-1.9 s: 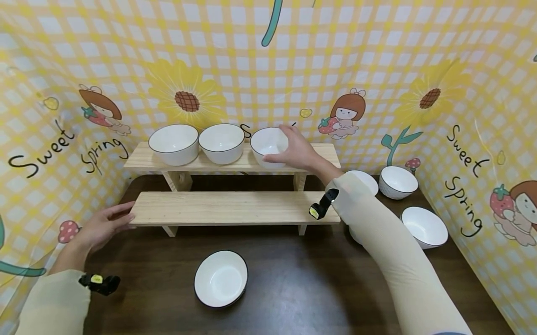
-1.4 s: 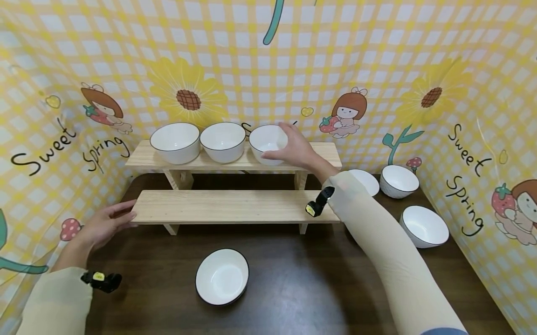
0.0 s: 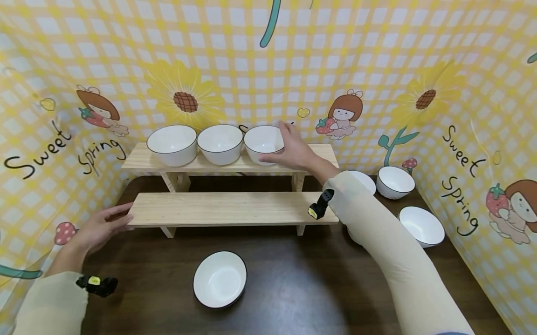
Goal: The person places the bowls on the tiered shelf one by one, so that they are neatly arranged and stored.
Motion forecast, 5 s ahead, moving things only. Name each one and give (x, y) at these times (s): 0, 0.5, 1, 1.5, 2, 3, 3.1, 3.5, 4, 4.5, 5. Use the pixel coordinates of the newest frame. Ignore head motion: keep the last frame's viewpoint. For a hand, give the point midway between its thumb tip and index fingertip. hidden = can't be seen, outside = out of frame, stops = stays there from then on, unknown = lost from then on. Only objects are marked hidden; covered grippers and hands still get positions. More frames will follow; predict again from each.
right hand: (259, 140) (269, 148) (278, 166) (283, 193) (273, 222) (228, 263) (224, 265) (213, 275) (211, 278) stops

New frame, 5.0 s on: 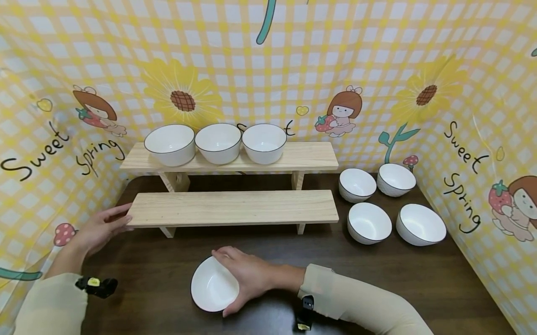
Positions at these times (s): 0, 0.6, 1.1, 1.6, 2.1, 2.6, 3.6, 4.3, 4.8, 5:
white bowl with dark rim: (216, 284) (228, 277) (249, 260) (266, 247) (286, 226) (305, 195) (314, 155) (310, 148) (307, 145) (308, 144)
right hand: (210, 279) (221, 272) (242, 255) (258, 243) (278, 223) (296, 192) (305, 150) (302, 143) (300, 139) (299, 137)

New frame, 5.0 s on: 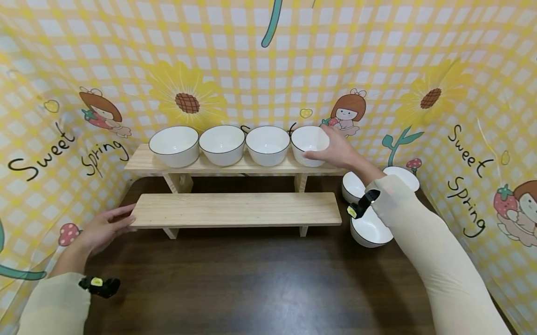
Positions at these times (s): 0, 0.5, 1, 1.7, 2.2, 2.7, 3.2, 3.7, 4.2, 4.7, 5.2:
right hand: (303, 139) (304, 139) (304, 139) (312, 145) (332, 155) (359, 182) (382, 207) (410, 214) (422, 216) (415, 223) (417, 223)

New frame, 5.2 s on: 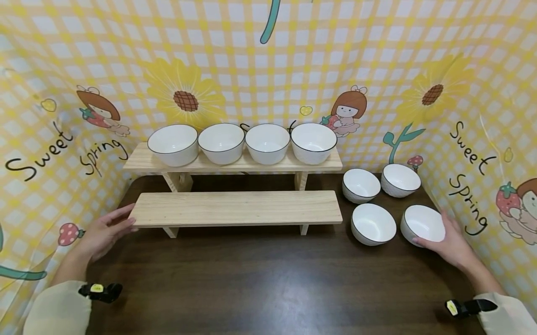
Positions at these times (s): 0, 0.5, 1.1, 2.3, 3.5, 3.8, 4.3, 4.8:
white bowl with dark rim: (423, 226) (425, 227) (435, 228) (412, 221) (355, 209) (341, 209) (316, 210) (292, 211)
right hand: (418, 221) (419, 222) (427, 222) (403, 217) (346, 205) (332, 206) (309, 205) (286, 206)

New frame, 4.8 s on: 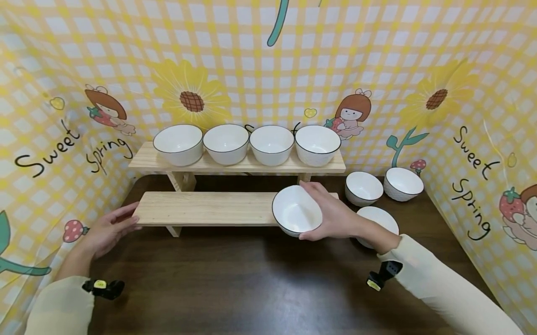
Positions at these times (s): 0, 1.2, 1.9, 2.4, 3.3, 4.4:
white bowl with dark rim: (297, 211) (233, 214) (201, 216) (181, 212) (173, 204) (172, 202)
right hand: (289, 207) (229, 208) (198, 211) (180, 206) (172, 199) (176, 199)

